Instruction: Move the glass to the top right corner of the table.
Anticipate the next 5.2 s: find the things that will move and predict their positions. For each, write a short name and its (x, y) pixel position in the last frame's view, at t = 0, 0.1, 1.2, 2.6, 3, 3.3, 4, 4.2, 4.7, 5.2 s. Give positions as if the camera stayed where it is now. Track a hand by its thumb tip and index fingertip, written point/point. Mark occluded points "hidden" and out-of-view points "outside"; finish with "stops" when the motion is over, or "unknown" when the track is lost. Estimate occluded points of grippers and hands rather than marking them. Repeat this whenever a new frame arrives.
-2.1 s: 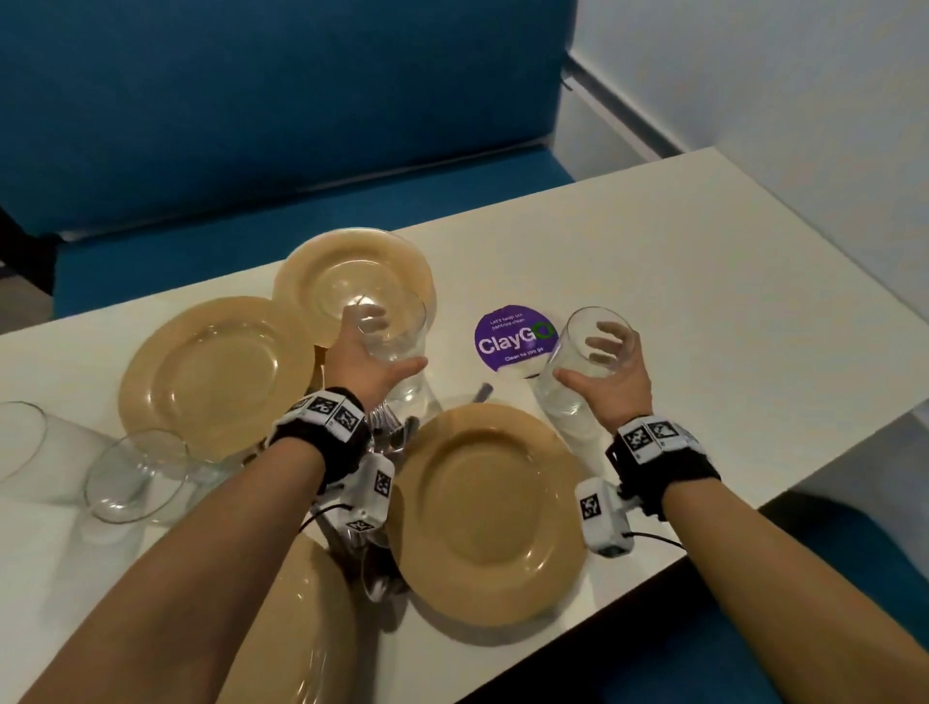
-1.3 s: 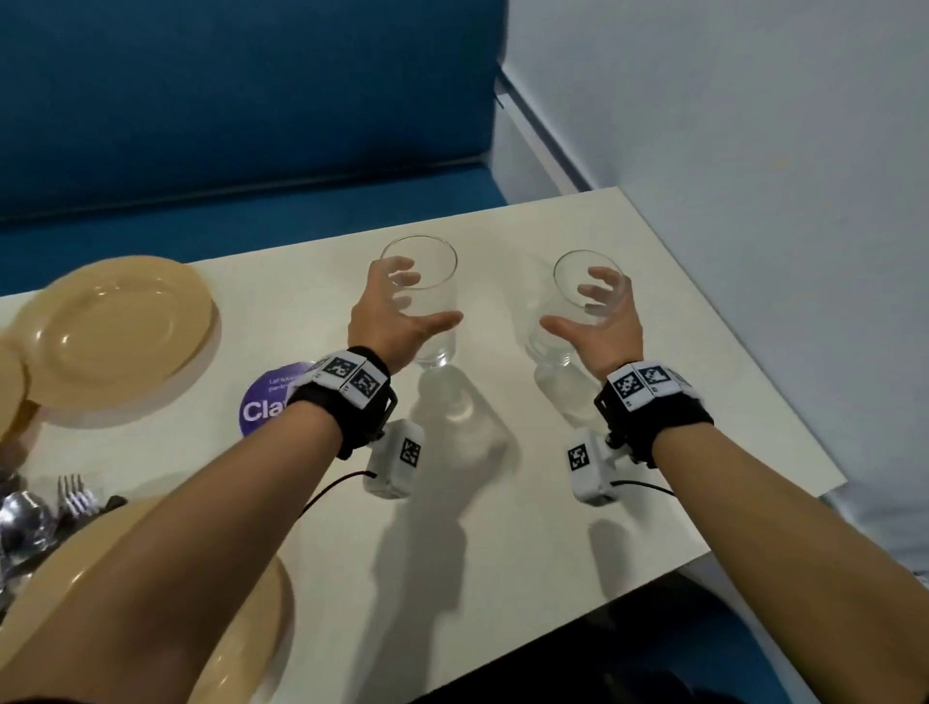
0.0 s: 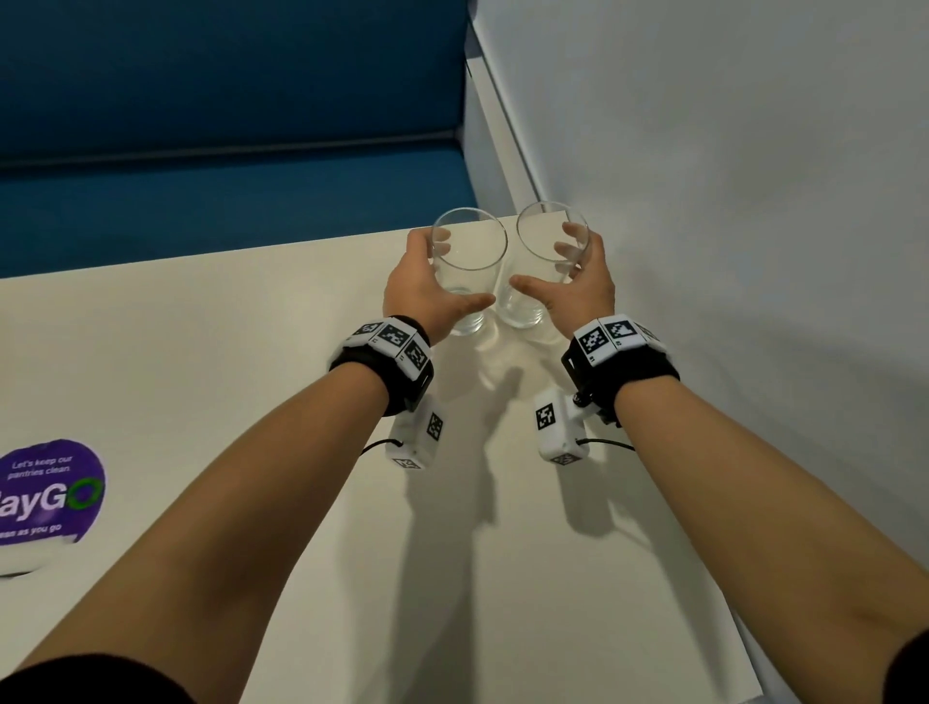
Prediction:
clear drinking glass: outside outside outside outside outside outside outside (12, 466) (439, 399) (497, 372)
clear drinking glass: outside outside outside outside outside outside outside (202, 473) (548, 398) (588, 374)
left hand: (496, 294)/(446, 241) (498, 294)/(448, 241) (470, 331)/(417, 264) outside outside outside outside (63, 499)/(16, 401) (472, 428)/(432, 354) (523, 405)/(466, 343)
right hand: (512, 279)/(563, 230) (511, 283)/(560, 234) (519, 341)/(582, 305) outside outside outside outside/(13, 421) (171, 469)/(251, 406) (511, 394)/(571, 343) (551, 378)/(612, 332)

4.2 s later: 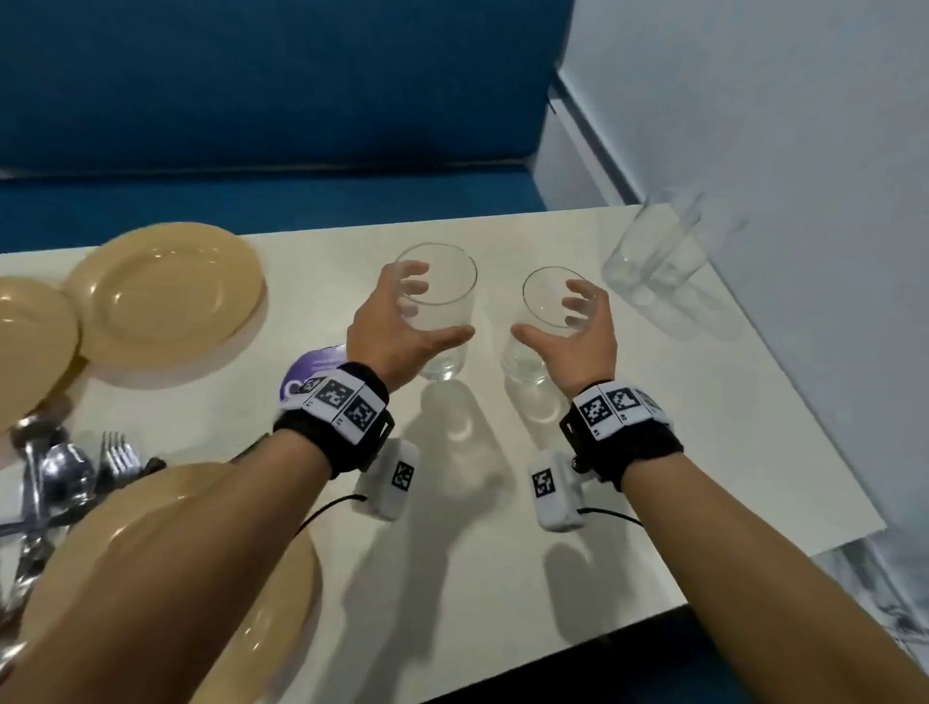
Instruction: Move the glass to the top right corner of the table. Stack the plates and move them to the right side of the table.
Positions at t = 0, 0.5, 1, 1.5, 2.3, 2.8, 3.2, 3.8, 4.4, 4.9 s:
clear drinking glass: (438, 308) (651, 300) (676, 287) (674, 279) stops
clear drinking glass: (546, 322) (718, 300) (731, 288) (720, 281) (712, 281) stops
tan plate: (174, 588) (174, 588) (174, 588) (174, 588) (174, 588) (195, 590) (111, 395) (103, 398) (36, 331) (2, 341)
tan plate: (163, 295) (163, 295) (163, 295) (163, 295) (163, 295) (163, 295) (163, 295) (248, 220) (69, 334) hidden
tan plate: (22, 348) (22, 348) (22, 348) (22, 348) (22, 348) (22, 348) (22, 348) (22, 348) (22, 348) outside
left hand: (473, 329)/(428, 270) (682, 319)/(643, 272) (705, 311)/(658, 270) (702, 302)/(659, 259) (496, 346)/(459, 313) (142, 487)/(107, 442) outside outside outside outside
right hand: (515, 324)/(565, 284) (700, 300)/(735, 268) (722, 292)/(757, 264) (715, 287)/(748, 253) (530, 386)/(550, 348) (248, 484)/(272, 488) (248, 309)/(249, 340) (308, 277)/(310, 269) (160, 331)/(193, 319) (88, 357)/(111, 350)

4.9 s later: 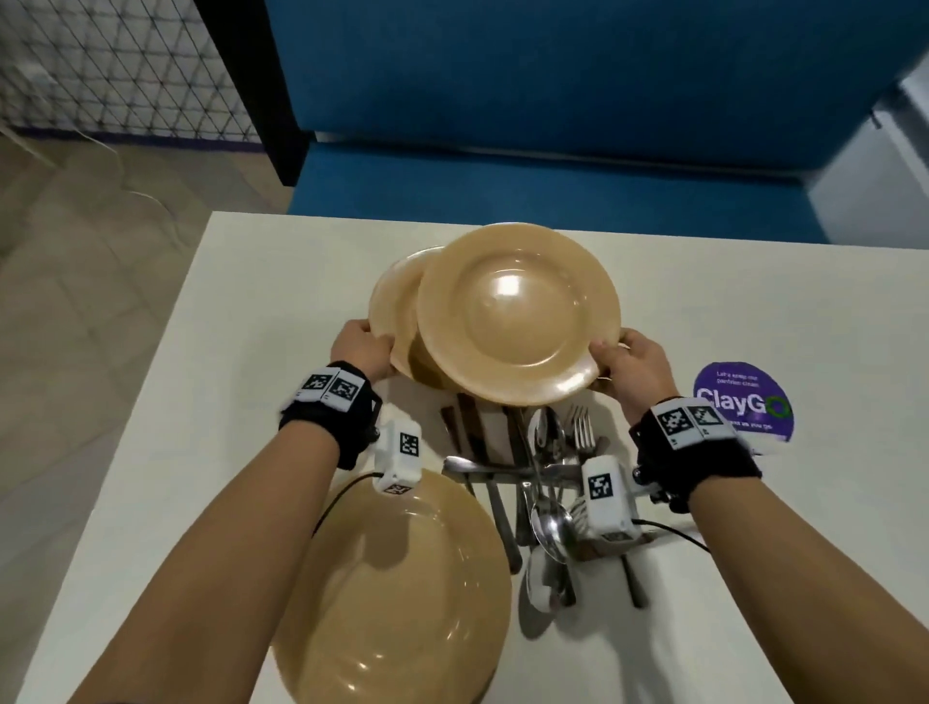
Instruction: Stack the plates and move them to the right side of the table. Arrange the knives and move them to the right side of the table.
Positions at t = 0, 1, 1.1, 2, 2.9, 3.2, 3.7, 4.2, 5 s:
tan plate: (518, 312) (437, 445) (425, 442) outside outside outside outside outside hidden
tan plate: (414, 316) (453, 392) (443, 383) hidden hidden hidden hidden hidden hidden
tan plate: (392, 595) (381, 587) (374, 541) (885, 438) outside outside outside outside hidden
left hand: (395, 337)/(379, 330) (316, 489)/(315, 501) (294, 450)/(293, 464) (807, 401)/(769, 371) outside outside outside outside (693, 532)/(672, 497)
right hand: (592, 341)/(590, 335) (539, 441)/(538, 414) (534, 433)/(532, 409) outside outside outside outside outside (715, 514)/(692, 493)

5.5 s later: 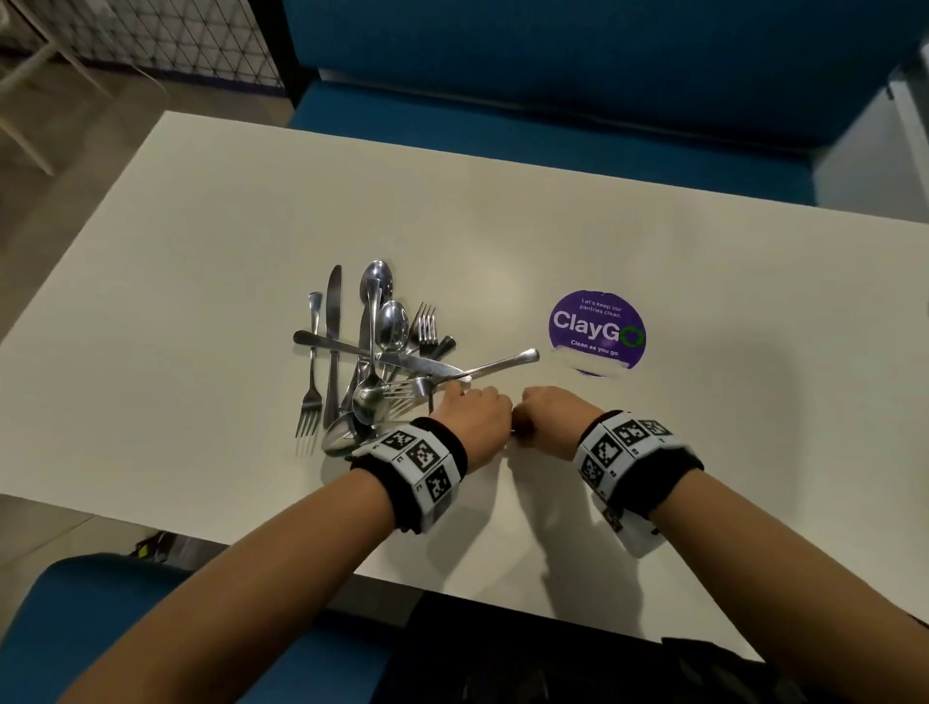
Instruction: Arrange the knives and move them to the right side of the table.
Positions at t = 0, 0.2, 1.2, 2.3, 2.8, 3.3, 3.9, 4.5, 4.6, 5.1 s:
silver table knives: (380, 354) (380, 354) (347, 300) (356, 297) (319, 272) (300, 286) (275, 300) (270, 295) (262, 298) (268, 293)
silver table knife: (514, 430) (533, 422) (354, 353) (376, 295) (348, 269) (313, 288) hidden hidden hidden hidden
left hand: (491, 414)/(495, 400) (518, 400)/(524, 389) (345, 340)/(334, 334) (340, 339)/(331, 353) (317, 292)/(340, 314) (297, 290)/(318, 327) (289, 318)/(295, 329) (275, 297)/(296, 316) (278, 303)/(284, 319) (281, 298)/(293, 313)
right hand: (512, 431)/(512, 427) (537, 420)/(533, 427) (368, 330)/(382, 336) (395, 320)/(404, 332) (322, 298)/(325, 317) (328, 340)/(360, 354) (351, 341)/(365, 350) (298, 307)/(310, 315) (316, 342)/(336, 347) (316, 362)/(326, 358)

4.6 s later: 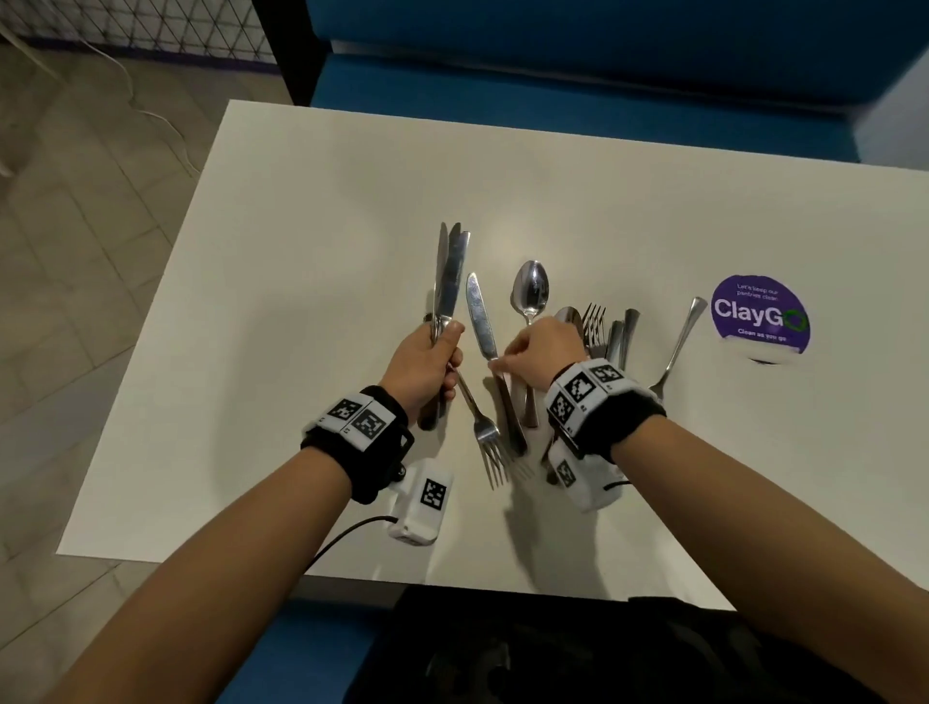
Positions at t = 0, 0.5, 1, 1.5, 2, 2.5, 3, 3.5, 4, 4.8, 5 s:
silver table knives: (444, 316) (447, 310) (497, 299) (844, 303) outside outside outside outside outside outside outside
silver table knife: (493, 363) (486, 366) (559, 281) hidden hidden hidden hidden hidden hidden hidden hidden
left hand: (458, 320)/(464, 336) (461, 314)/(466, 328) (506, 302)/(508, 320) (796, 298)/(790, 317) outside outside outside outside outside outside outside
right hand: (489, 357)/(504, 360) (487, 377)/(512, 374) (552, 301)/(554, 305) (780, 315)/(789, 332) outside outside outside outside outside outside outside

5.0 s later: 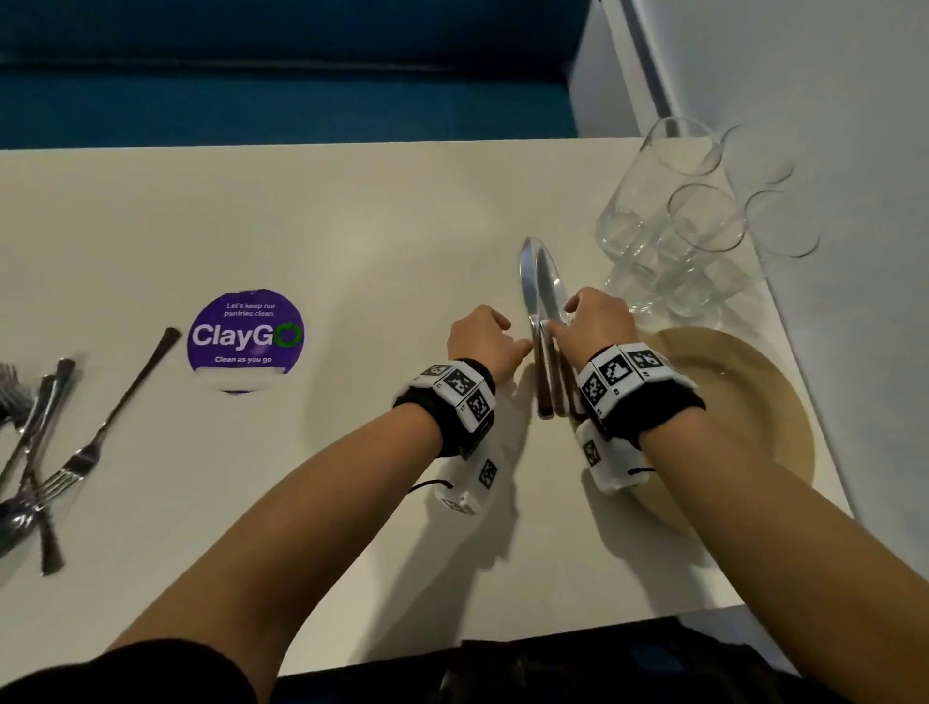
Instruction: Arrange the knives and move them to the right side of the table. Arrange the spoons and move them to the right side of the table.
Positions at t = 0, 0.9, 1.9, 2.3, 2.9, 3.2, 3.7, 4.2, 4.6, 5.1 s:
silver table knives: (547, 328) (415, 337) stops
silver spoons: (26, 479) (26, 479) (17, 490) (37, 479) (106, 369) (42, 378) outside outside outside outside
silver fork: (110, 418) (84, 432) outside outside outside outside outside outside outside hidden
left hand: (533, 339)/(509, 328) outside outside outside outside outside outside outside outside outside
right hand: (547, 319)/(567, 312) (87, 425)/(92, 410) (13, 447)/outside (39, 442)/(30, 449) (110, 407)/(129, 398) (39, 408)/(51, 410) outside outside outside outside

